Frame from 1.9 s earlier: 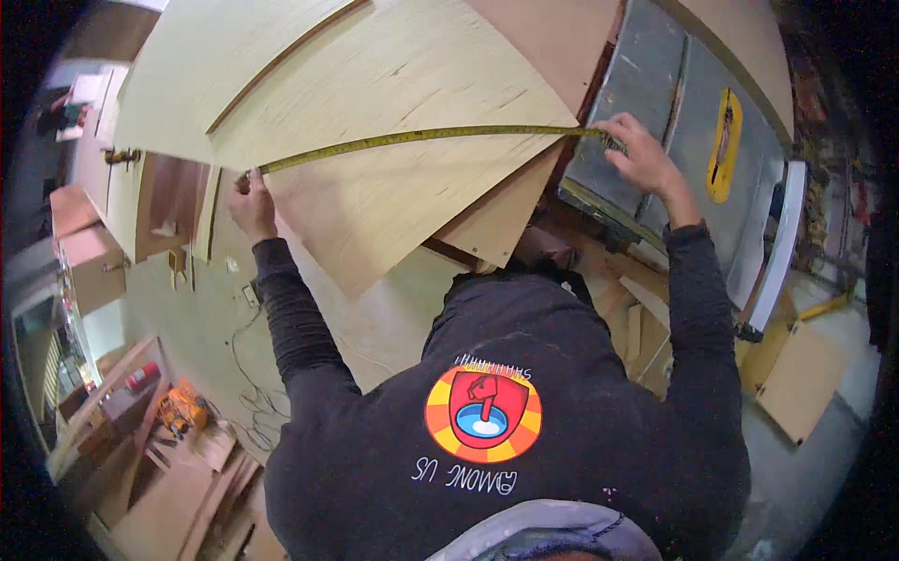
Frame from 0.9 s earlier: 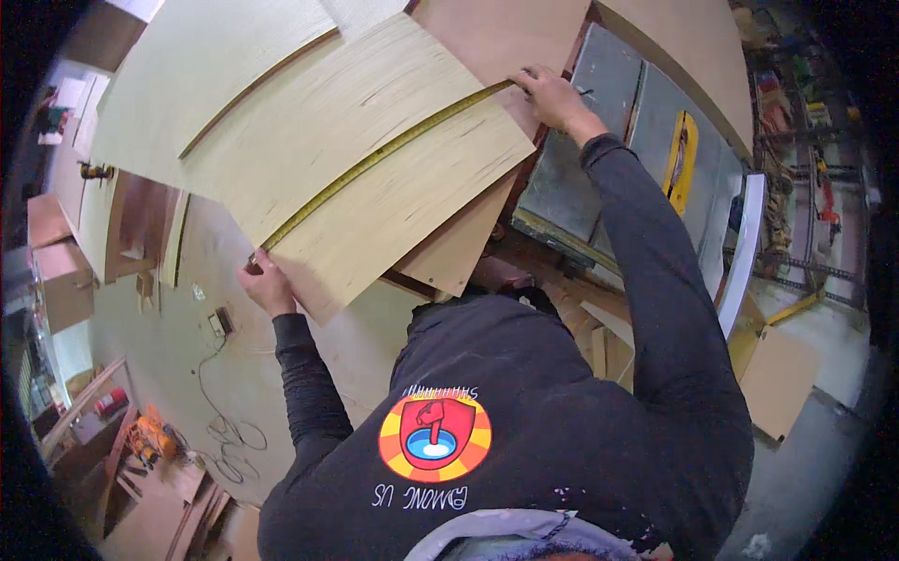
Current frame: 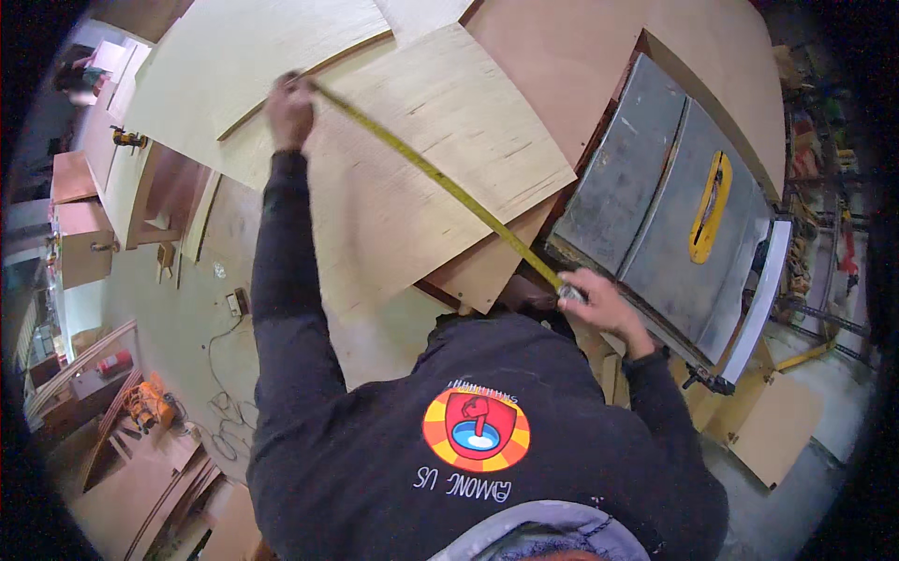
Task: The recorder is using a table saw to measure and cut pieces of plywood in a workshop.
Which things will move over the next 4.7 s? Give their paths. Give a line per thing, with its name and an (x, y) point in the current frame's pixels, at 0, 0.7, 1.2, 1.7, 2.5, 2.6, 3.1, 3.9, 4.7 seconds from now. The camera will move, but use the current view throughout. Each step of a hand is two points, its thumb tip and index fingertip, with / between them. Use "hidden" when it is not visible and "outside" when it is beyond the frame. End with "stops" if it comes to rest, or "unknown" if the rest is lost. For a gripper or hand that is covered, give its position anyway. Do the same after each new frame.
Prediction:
yellow tape measure: (572, 292) (550, 319) (560, 322) (575, 280) (399, 111) (391, 103) (383, 121) (378, 127) outside
light plywood panel: (419, 165) (419, 165) (417, 169) (396, 168) stops
left hand: (304, 79)/(299, 79) (380, 61)/(366, 52) (306, 186)/(257, 190) (293, 232)/(292, 238) (305, 90)/(268, 86) (303, 88)/(266, 85) (298, 91)/(260, 89) unknown
right hand: (564, 304)/(562, 277) (540, 327)/(547, 304) (551, 327)/(554, 309) (572, 278)/(570, 263) (387, 88)/(396, 108) (378, 82)/(388, 102) (363, 122)/(401, 117) (360, 133)/(400, 115) (481, 3)/outside

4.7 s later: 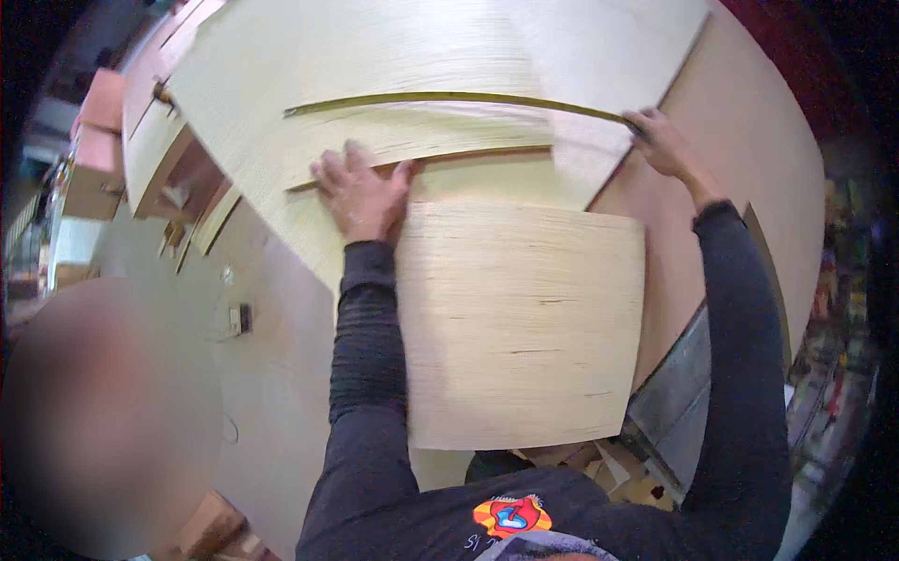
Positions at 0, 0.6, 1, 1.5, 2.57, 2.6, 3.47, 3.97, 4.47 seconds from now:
yellow tape measure: (639, 126) (634, 98) (624, 84) (634, 111) (674, 288) (675, 289) (666, 293) (679, 310) (679, 310)
light plywood panel: (523, 325) (523, 325) (523, 325) (523, 325) (523, 325) (523, 325) (523, 325) (537, 337) (413, 261)
light plywood panel: (419, 87) (419, 87) (419, 87) (419, 87) (419, 87) (419, 87) (450, 67) (488, 96) (488, 96)
right hand: (634, 136)/(625, 115) (625, 114)/(614, 89) (625, 103)/(609, 77) (629, 119)/(621, 102) (662, 277)/(697, 259) (662, 275)/(698, 259) (645, 288)/(676, 272) (580, 377)/(609, 353) (552, 427)/(550, 422)

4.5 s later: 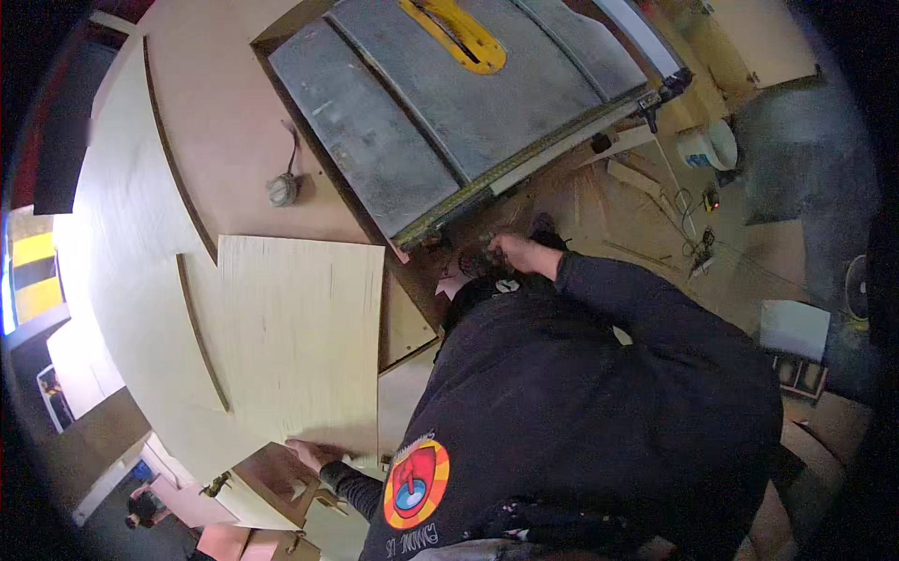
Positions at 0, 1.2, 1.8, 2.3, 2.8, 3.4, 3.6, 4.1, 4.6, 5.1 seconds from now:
light plywood panel: (302, 344) (455, 256) (635, 196) (642, 170) (638, 169) (643, 165) (631, 163) (625, 148) (609, 125) (593, 97)
left hand: (298, 420)/(301, 406) (301, 370)/(279, 355) (589, 154)/(553, 111) (593, 252)/(553, 231) (595, 254)/(559, 233) (675, 256)/(681, 204) (682, 237)/(689, 201) (673, 226)/(682, 184) (658, 215)/(672, 159) (650, 193)/(658, 133)
right hand: (496, 250)/(493, 249) (580, 211)/(553, 208) (665, 260)/(661, 250) (659, 249)/(661, 243) (606, 102)/(604, 57) unknown

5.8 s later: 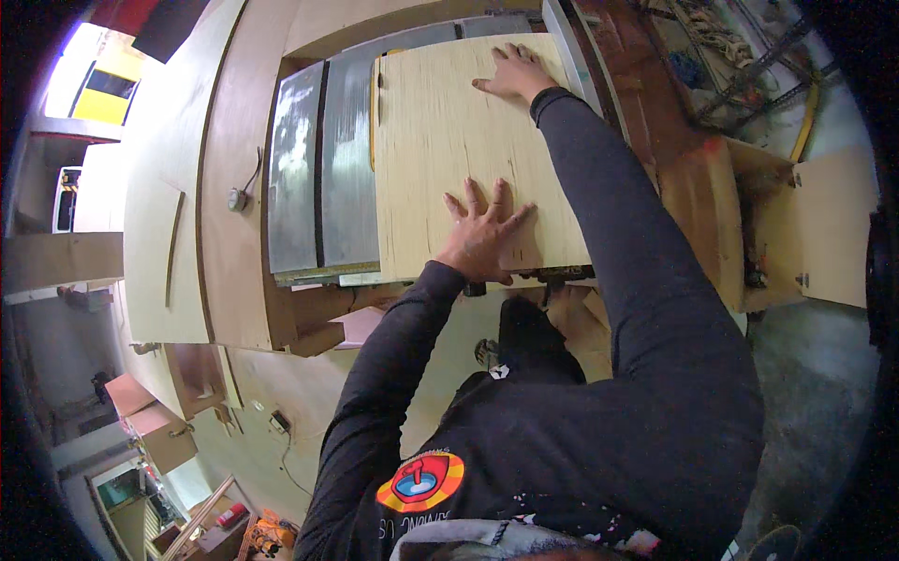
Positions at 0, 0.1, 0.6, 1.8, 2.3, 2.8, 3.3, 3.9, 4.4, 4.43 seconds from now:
light plywood panel: (475, 147) (479, 137) (473, 127) (463, 18) outside outside (192, 227) (195, 294) (206, 273) (210, 272)
light plywood panel: (155, 245) (155, 245) (155, 245) (155, 245) (155, 245) (155, 245) (155, 245) (155, 245) (184, 205) (187, 204)
left hand: (509, 276)/(536, 205) (510, 265)/(536, 196) (511, 244)/(529, 182) (493, 107)/(502, 62) (496, 67)/(501, 44) outside (209, 280)/(199, 268) (204, 318)/(205, 322) (181, 262)/(183, 278) (195, 247)/(197, 263)
right hand: (480, 83)/(501, 45) (480, 78)/(501, 41) (473, 68)/(493, 33) (539, 95)/(517, 61) (532, 48)/(521, 29) outside (238, 272)/(219, 260) (294, 320)/(273, 315) (289, 330)/(277, 299) (299, 323)/(287, 292)

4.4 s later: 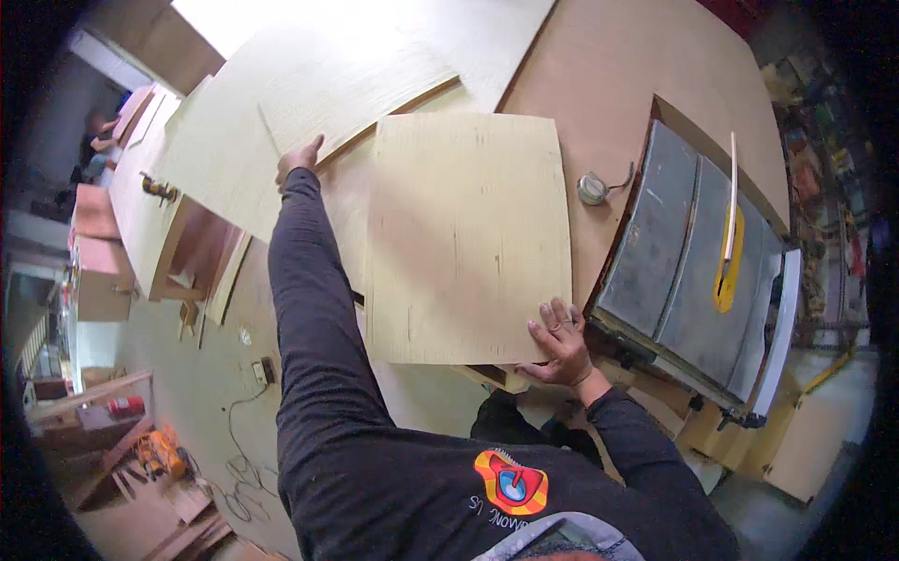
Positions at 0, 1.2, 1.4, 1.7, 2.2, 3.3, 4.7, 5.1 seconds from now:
light plywood panel: (469, 236) (487, 256) stops
light plywood panel: (351, 81) (328, 82) (315, 84) (315, 84) (310, 68) (511, 379) (485, 390) (638, 410)
left hand: (317, 140)/(296, 161) (307, 153)/(278, 164) (305, 144)/(272, 160) (310, 147)/(271, 155) (282, 148)/(255, 168) (377, 382)/(373, 355) (331, 338)/(328, 346) (545, 387)/(526, 378)
right hand: (523, 364)/(534, 324) (409, 66)/(437, 49) (420, 48)/(448, 40) (406, 30)/(446, 18) (398, 17)/(419, 24) (639, 371)/(624, 359) (564, 418)/(572, 393) (660, 438)/(677, 420)

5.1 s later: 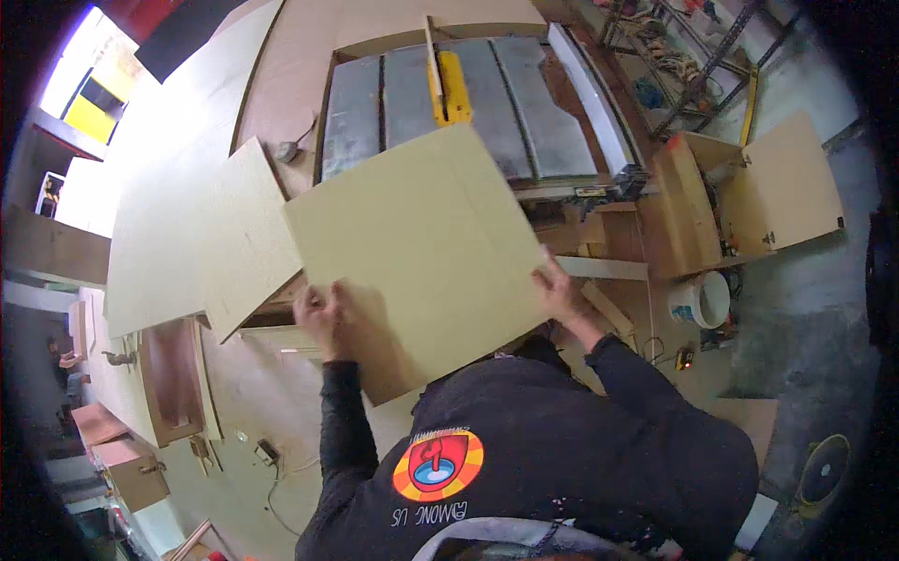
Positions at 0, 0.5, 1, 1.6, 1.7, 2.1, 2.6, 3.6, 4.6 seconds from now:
light plywood panel: (419, 255) (525, 214) (527, 208) (526, 207) (519, 205) (516, 175) (511, 148) (504, 118) (483, 69)
left hand: (332, 286)/(320, 289) (492, 267)/(462, 214) (538, 315)/(567, 252) (542, 306)/(567, 246) unknown
right hand: (531, 275)/(542, 247) (609, 258)/(612, 242) (591, 238)/(595, 210) (550, 190)/(554, 138) (551, 185)/(554, 134) (541, 162)/(545, 116) (530, 135)/(534, 94) (520, 105)/(522, 70) (500, 66)/(503, 57)

